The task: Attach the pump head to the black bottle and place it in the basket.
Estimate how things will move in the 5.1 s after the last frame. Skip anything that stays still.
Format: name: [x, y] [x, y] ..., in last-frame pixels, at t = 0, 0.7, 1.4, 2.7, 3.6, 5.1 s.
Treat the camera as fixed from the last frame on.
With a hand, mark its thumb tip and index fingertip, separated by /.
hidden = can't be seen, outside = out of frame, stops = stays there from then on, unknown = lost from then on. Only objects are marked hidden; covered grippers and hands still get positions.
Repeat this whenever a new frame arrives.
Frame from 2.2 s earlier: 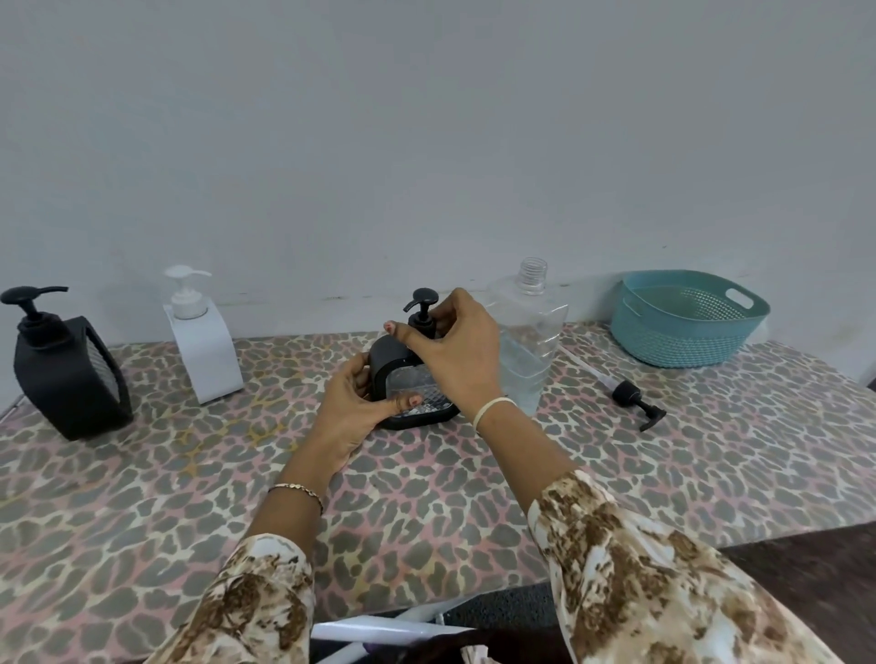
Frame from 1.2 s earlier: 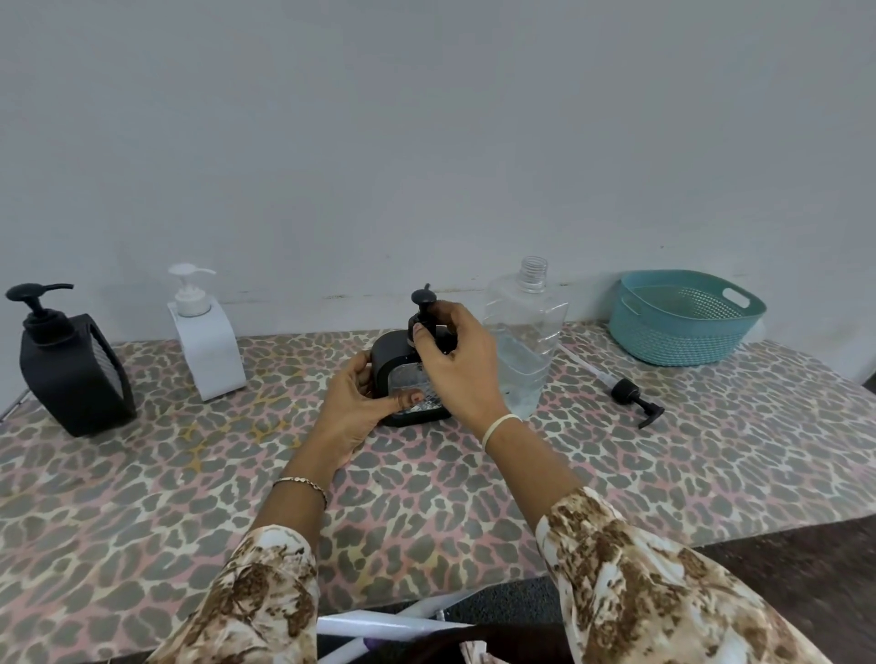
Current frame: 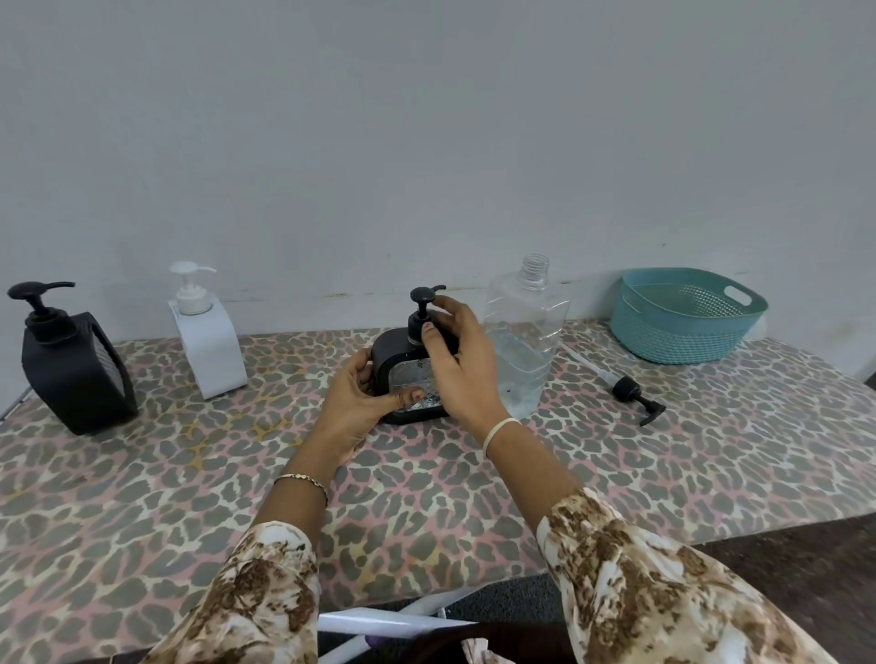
black square dispenser bottle: [413, 376] [415, 377] [413, 377] [415, 377] [412, 377] [662, 357]
black pump head: [422, 309] [422, 308] [424, 310] [424, 312] [424, 312] [686, 264]
left hand: [422, 396]/[399, 351] [422, 396]/[399, 351] [421, 396]/[398, 351] [424, 396]/[399, 352] [424, 395]/[397, 352] [663, 372]/[630, 321]
right hand: [427, 324]/[430, 298] [418, 321]/[429, 302] [407, 324]/[430, 314] [405, 325]/[422, 311] [415, 321]/[425, 302] [676, 335]/[669, 295]

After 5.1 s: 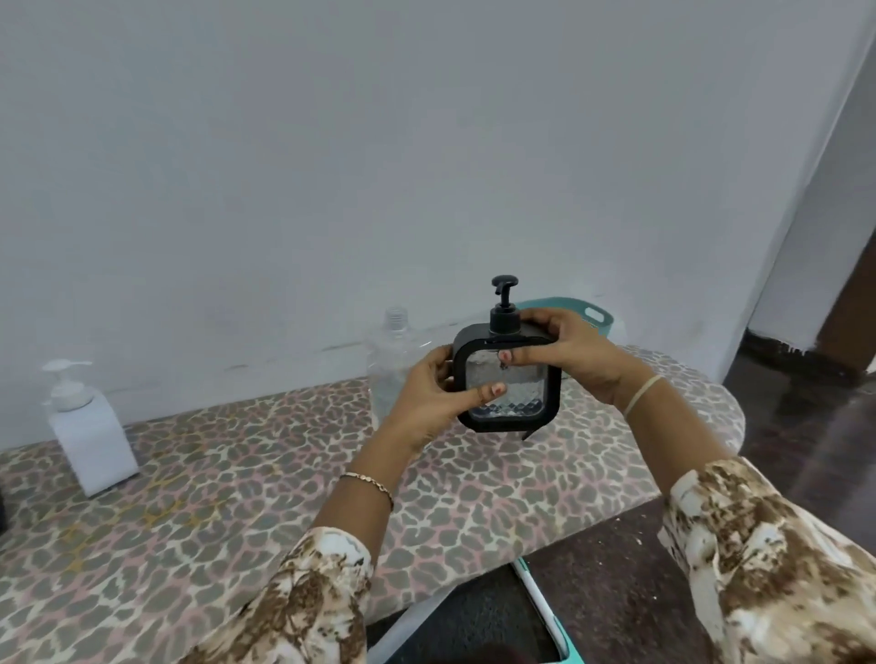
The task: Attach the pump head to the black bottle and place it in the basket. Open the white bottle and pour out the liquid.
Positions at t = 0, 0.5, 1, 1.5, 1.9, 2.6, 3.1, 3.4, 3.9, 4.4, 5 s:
black square dispenser bottle: [508, 378] [558, 300] [566, 302] [566, 327] [563, 327] [571, 320] stops
black pump head: [504, 301] [572, 241] [577, 257] [576, 290] stops
white square dispenser bottle: [93, 442] [93, 442] [93, 442] [93, 442] [93, 442] [93, 442] [93, 442] [93, 442] [90, 430] [175, 419] [298, 437]
white pump head: [67, 385] [67, 385] [67, 385] [67, 385] [67, 385] [67, 385] [67, 385] [67, 385] [71, 386] [157, 366] [299, 378]
left hand: [501, 391]/[477, 352] [539, 345]/[517, 320] [547, 363]/[541, 322] [538, 364]/[539, 323] [542, 372]/[536, 324] [501, 408]/[498, 393] [348, 457]/[339, 437] [219, 437]/[165, 412] [139, 431]/[51, 430] [184, 429]/[142, 404] [287, 458]/[284, 408]
right hand: [503, 359]/[496, 328] [555, 278]/[570, 255] [561, 281]/[580, 268] [564, 313]/[580, 304] [565, 305]/[592, 301] [516, 366]/[526, 346] [359, 438]/[377, 452] [305, 457]/[303, 451] [305, 440]/[308, 427] [302, 440]/[305, 415] [278, 391]/[290, 381]

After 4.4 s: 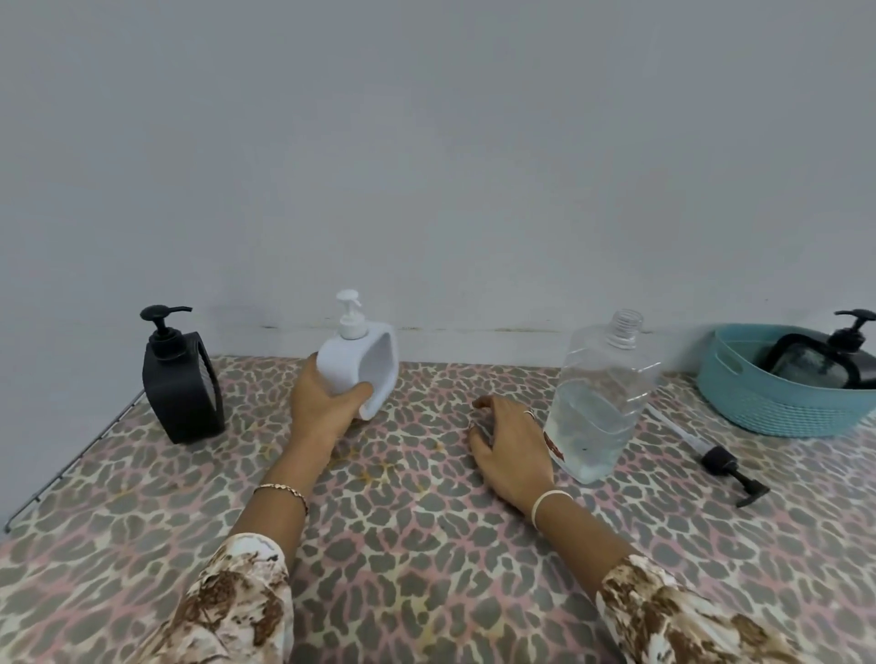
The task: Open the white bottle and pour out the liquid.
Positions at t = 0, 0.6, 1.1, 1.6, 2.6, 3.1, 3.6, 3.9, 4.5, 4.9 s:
white square dispenser bottle: [359, 370] [472, 424] [472, 425] [471, 426] [469, 426] [470, 426] [473, 425] stops
white pump head: [352, 315] [492, 364] [487, 365] [487, 368] [487, 368] [489, 365] [513, 349] [554, 354] [523, 360] [555, 344]
left hand: [368, 384]/[336, 349] [465, 446]/[463, 388] [478, 456]/[465, 403] stops
right hand: [473, 426]/[476, 398] [476, 376]/[486, 366] [469, 381]/[486, 368] [466, 386]/[498, 360] [459, 387]/[491, 360] [464, 384]/[495, 364] [487, 372]/[519, 333] [577, 373]/[617, 351] [489, 380]/[528, 343] [519, 353]/[560, 323]

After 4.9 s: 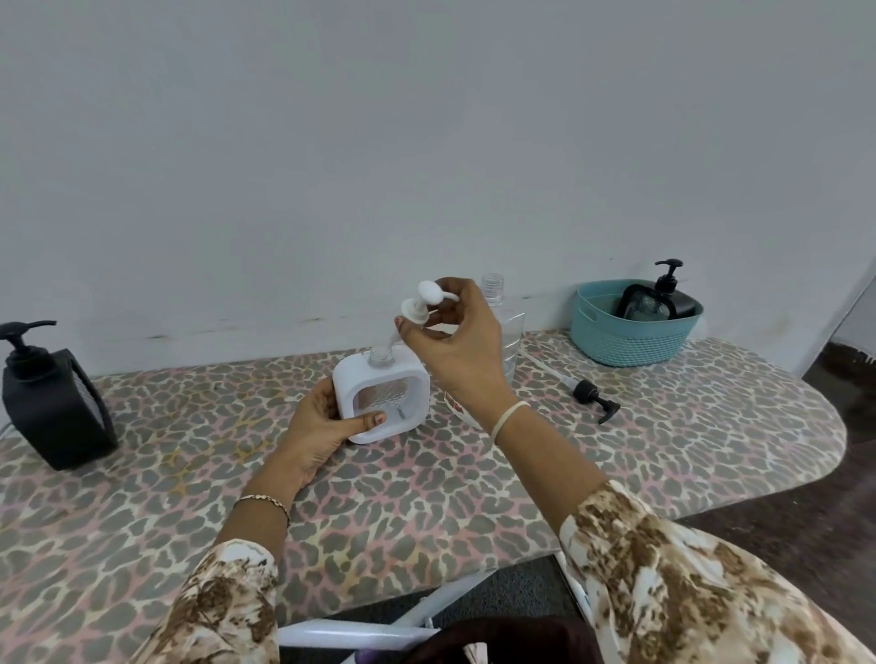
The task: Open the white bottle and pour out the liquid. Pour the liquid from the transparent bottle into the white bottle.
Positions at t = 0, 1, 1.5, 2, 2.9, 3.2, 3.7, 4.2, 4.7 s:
white square dispenser bottle: [382, 393] [396, 368] [397, 367] [398, 366] [428, 355] stops
white pump head: [422, 303] [608, 374] [568, 403] [577, 403] stops
transparent plastic bottle: [500, 337] [500, 337] [500, 337] [487, 349] [515, 345] [516, 347] [515, 347] [513, 341] [512, 334]
left hand: [381, 420]/[366, 376] [410, 385]/[373, 363] [410, 386]/[370, 362] [414, 384]/[366, 362] [444, 374]/[408, 346] [441, 377]/[404, 348] [439, 385]/[404, 350] stops
right hand: [399, 318]/[431, 288] [592, 375]/[613, 368] [555, 411]/[569, 391] [448, 367]/[511, 320] [494, 363]/[503, 324] [501, 370]/[501, 326] [502, 370]/[496, 325] [502, 366]/[496, 321] [505, 361]/[495, 314]

